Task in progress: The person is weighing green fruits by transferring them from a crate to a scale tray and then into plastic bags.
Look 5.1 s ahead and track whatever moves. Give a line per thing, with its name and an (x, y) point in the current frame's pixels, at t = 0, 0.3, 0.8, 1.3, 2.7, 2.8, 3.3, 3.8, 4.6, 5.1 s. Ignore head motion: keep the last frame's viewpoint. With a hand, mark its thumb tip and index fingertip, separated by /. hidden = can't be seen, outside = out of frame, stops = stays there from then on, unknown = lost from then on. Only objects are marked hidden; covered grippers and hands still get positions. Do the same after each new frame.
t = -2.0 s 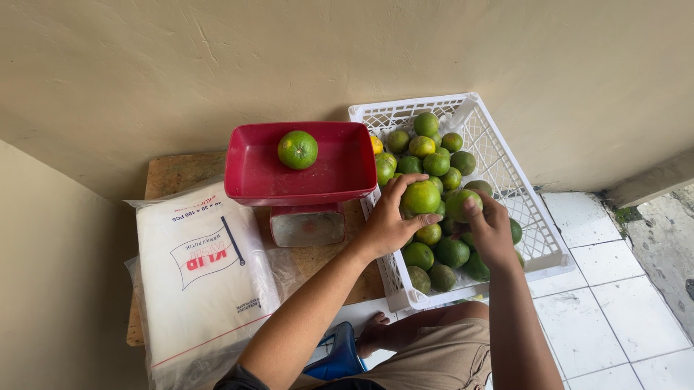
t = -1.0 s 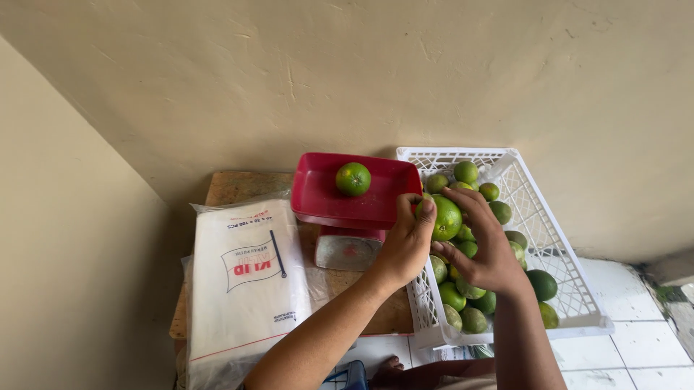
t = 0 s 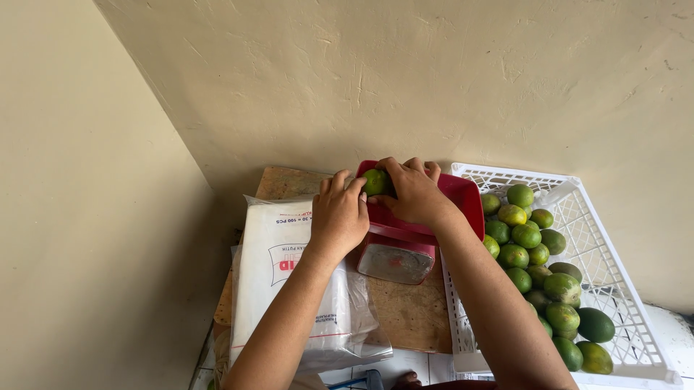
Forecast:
large dull green citrus fruit: hidden hidden hidden hidden hidden hidden (506, 275) (520, 259) (521, 251) (522, 250)
dark green citrus fruit: hidden hidden hidden hidden (518, 278) (524, 275) (556, 261) (572, 272) (562, 269) (542, 274)
left hand: (362, 197)/(365, 182) (368, 199)/(369, 185) (467, 238)/(471, 226) (492, 293)/(495, 290) (480, 294)/(478, 287) (480, 295)/(479, 288) (514, 295)/(507, 259) (506, 239)/(523, 249) (509, 240)/(517, 230) (534, 262)/(516, 227)
right hand: (381, 201)/(379, 170) (390, 197)/(392, 164) (498, 226)/(504, 204) (528, 280)/(523, 264) (504, 295)/(519, 265) (511, 291)/(523, 260) (538, 265)/(567, 246) (605, 263)/(558, 258) (584, 259)/(557, 248) (531, 274)/(545, 248)

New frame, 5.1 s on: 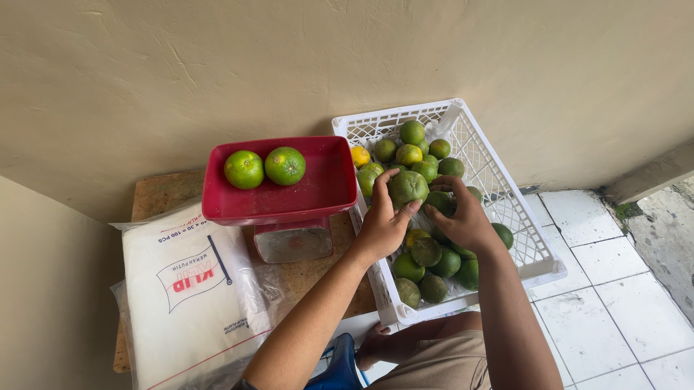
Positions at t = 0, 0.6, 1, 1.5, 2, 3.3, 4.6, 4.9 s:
large dull green citrus fruit: (408, 190) (406, 190) (406, 190) (411, 193) (430, 201) (426, 200) (377, 156) (341, 154)
dark green citrus fruit: (439, 205) (443, 202) (444, 202) hidden hidden hidden (414, 227) hidden
left hand: (419, 199)/(400, 168) (413, 201)/(397, 168) (412, 202)/(397, 171) (414, 200)/(406, 168) (421, 205)/(416, 175) (427, 210)/(417, 181) (306, 177)/(309, 154) (291, 183)/(292, 160)
right hand: (429, 209)/(437, 178) (462, 183)/(439, 182) (467, 182)/(440, 185) (430, 197)/(437, 179) (434, 201)/(433, 184) (431, 203)/(425, 185) (354, 193)/(368, 134) (338, 182)/(328, 142)

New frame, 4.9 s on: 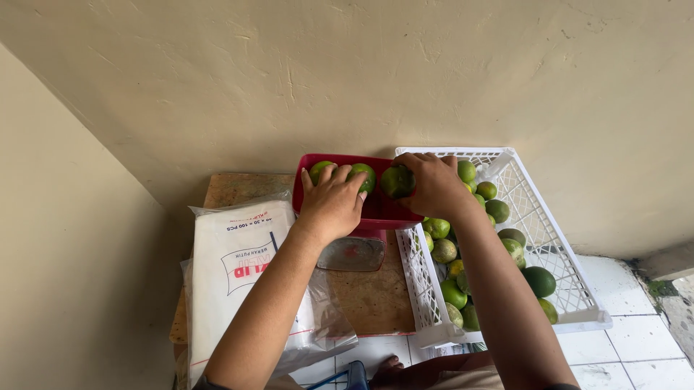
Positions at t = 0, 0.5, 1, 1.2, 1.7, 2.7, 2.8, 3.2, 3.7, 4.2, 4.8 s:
brownish yellow-green citrus fruit: hidden hidden hidden hidden hidden hidden hidden hidden hidden (476, 229) (489, 221)
left hand: (363, 197)/(365, 177) (365, 199)/(364, 177) (371, 199)/(367, 179) (374, 200)/(370, 182) (373, 201)/(370, 184) (447, 252)/(451, 240) (443, 253)/(444, 242) (432, 253)/(436, 235) (439, 251)/(436, 240) (456, 252)/(446, 228) (461, 207)/(459, 207)
right hand: (401, 203)/(397, 166) (398, 199)/(392, 163) (394, 191)/(394, 167) (394, 189)/(393, 170) (397, 189)/(396, 180) (470, 244)/(467, 238) (463, 253)/(461, 247) (446, 264)/(447, 241) (442, 262)/(445, 243) (478, 222)/(474, 215) (508, 214)/(484, 204)

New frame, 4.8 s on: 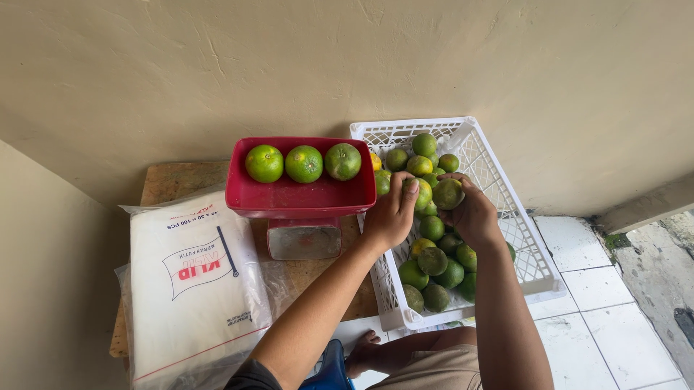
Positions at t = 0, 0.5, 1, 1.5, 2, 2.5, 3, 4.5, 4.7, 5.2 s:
brownish yellow-green citrus fruit: (448, 194) (449, 194) (447, 190) (446, 189) (446, 191) (451, 192) (461, 199) (447, 192) (419, 191) (291, 179)
light green blotchy citrus fruit: (418, 194) (416, 193) (415, 186) (409, 181) (409, 181) (410, 183) (426, 205) hidden hidden hidden
left hand: (414, 183)/(414, 182) (439, 205)/(414, 173) (432, 196)/(414, 163) (396, 173)/(409, 159) (403, 173)/(410, 156) (406, 174)/(414, 157) (439, 221)/(428, 205) (434, 251)/(437, 203) (402, 245)/(405, 197) (245, 207)/(256, 180)
right hand: (466, 185)/(442, 176) (454, 179)/(443, 182) (460, 174)/(445, 174) (430, 205)/(450, 178) (436, 194)/(453, 180) (427, 204)/(450, 177) (473, 183)/(458, 178) (463, 189)/(440, 169) (428, 191)/(411, 167) (276, 192)/(290, 161)

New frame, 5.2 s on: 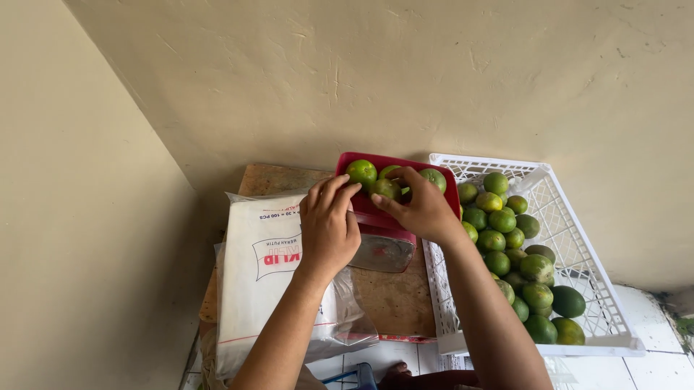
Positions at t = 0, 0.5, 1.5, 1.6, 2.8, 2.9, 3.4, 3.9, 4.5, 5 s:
dark green citrus fruit: (497, 262) (497, 262) (497, 262) (497, 262) (497, 262) (497, 262) hidden hidden (489, 259) (505, 244)
brownish yellow-green citrus fruit: (385, 192) (356, 196) (362, 198) (363, 198) (385, 204) stops
left hand: (347, 208)/(360, 187) (346, 206)/(350, 191) (345, 205)/(350, 193) (345, 205)/(350, 194) (471, 275)/(483, 269) (479, 273)/(495, 268) (468, 266)/(475, 253) (463, 266)/(472, 251) (458, 276)/(460, 265) (494, 281)/(476, 254)
right hand: (375, 200)/(388, 177) (360, 202)/(365, 184) (362, 200)/(368, 187) (360, 200)/(370, 187) (493, 214)/(495, 212) (497, 225)/(500, 222) (491, 262)/(496, 250) (484, 270)/(499, 258) (477, 269)/(494, 248) (488, 254)/(505, 233)

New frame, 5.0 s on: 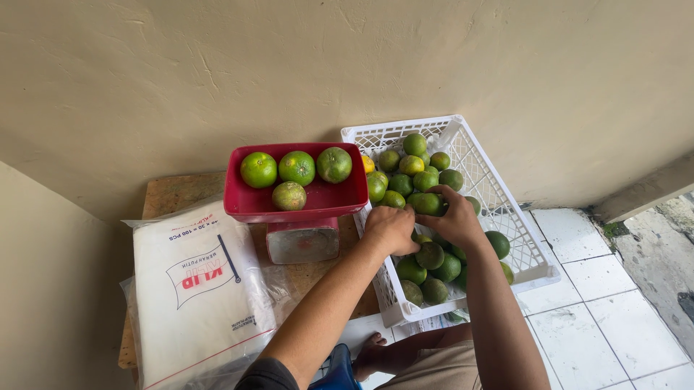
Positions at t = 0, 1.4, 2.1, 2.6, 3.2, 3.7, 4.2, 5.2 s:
dark green citrus fruit: (428, 204) (437, 191) (436, 195) (432, 189) (437, 189) (442, 191) (444, 199) (406, 233)
light green blotchy citrus fruit: hidden (400, 183) (399, 183) (400, 184) (406, 190) (405, 190) (412, 206) (250, 192)
left hand: (424, 243)/(406, 220) (418, 195)/(397, 168) (407, 186)/(400, 165) (410, 190)/(394, 168) (401, 186)/(410, 167) (398, 185)/(410, 169) (400, 199)/(413, 182) (267, 211)/(240, 174)
right hand: (415, 218)/(429, 192) (424, 210)/(432, 178) (419, 205)/(435, 176) (421, 202)/(433, 174) (455, 179)/(436, 174) (425, 204)/(436, 178) (424, 213)/(434, 182) (401, 244)/(403, 220)

